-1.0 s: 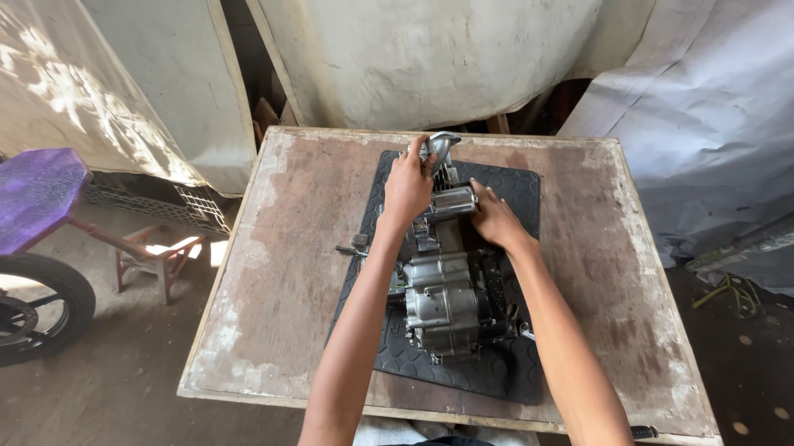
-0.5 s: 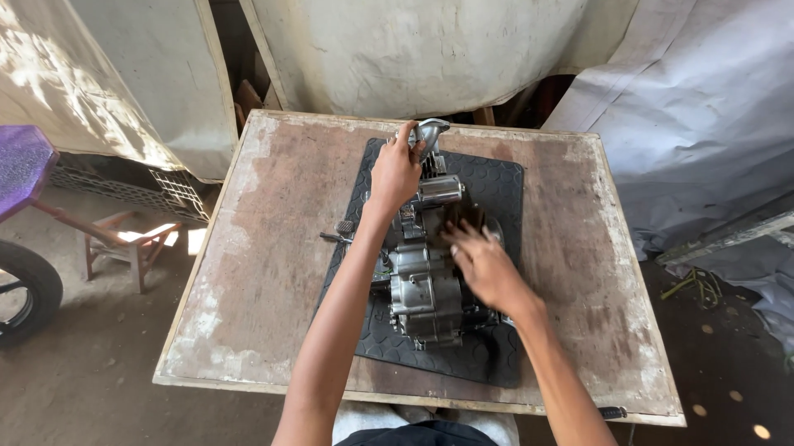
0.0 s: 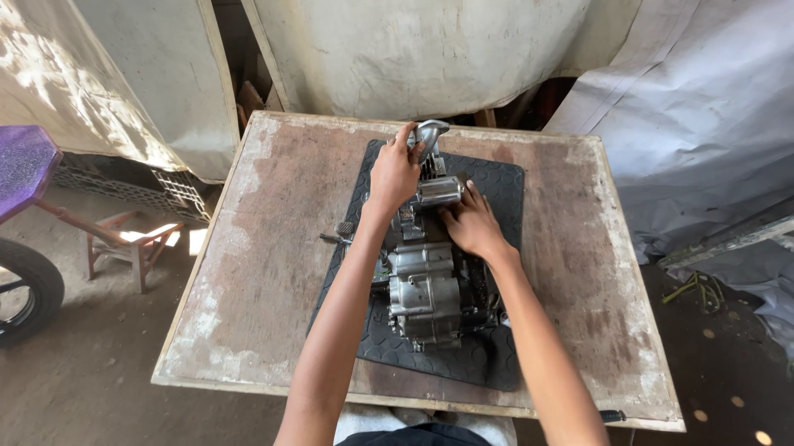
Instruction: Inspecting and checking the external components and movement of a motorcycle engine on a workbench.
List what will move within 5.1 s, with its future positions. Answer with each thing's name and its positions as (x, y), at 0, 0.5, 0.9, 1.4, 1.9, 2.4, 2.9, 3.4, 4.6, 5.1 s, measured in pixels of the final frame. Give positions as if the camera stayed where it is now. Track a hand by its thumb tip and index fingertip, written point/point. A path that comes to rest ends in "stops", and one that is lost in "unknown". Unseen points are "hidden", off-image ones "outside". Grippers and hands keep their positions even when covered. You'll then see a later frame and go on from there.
silver motorcycle engine: (422, 253) (422, 253) (422, 249) (422, 251) (423, 251) (421, 250) (418, 249) (419, 251) (421, 248) (421, 236)
dark olive cloth: (454, 211) (470, 241) (455, 216) (464, 216) (445, 217) (450, 243) (454, 207) (454, 248) (447, 218) (456, 201)
left hand: (422, 144)/(415, 123) (421, 147)/(417, 124) (416, 145)/(413, 123) (416, 147)/(414, 123) (417, 147)/(413, 124) (416, 146)/(415, 124) (417, 146)/(414, 123) (414, 147)/(410, 124) (414, 144)/(411, 123) (406, 145)/(402, 144)
right hand: (443, 213)/(445, 199) (457, 265)/(459, 237) (451, 205)/(454, 189) (463, 239)/(457, 221) (434, 221)/(447, 209) (441, 263)/(444, 236) (431, 214)/(436, 205) (450, 275)/(451, 247) (451, 229)/(456, 209) (452, 193)/(451, 187)

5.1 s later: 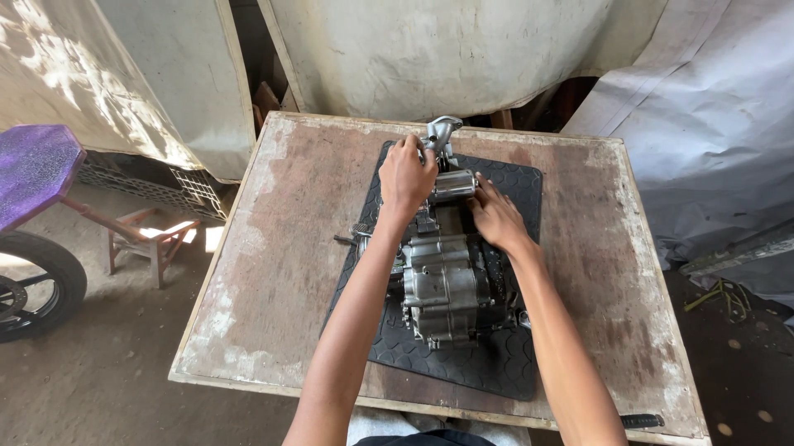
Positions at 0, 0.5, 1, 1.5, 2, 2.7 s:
dark olive cloth: (474, 208) (469, 209) (473, 221) (480, 234) (479, 231) (485, 237)
right hand: (471, 200)/(470, 193) (470, 225)/(467, 218) (490, 239)/(486, 225) (488, 247)/(482, 235) (485, 244)/(485, 236) (495, 247)/(484, 236)

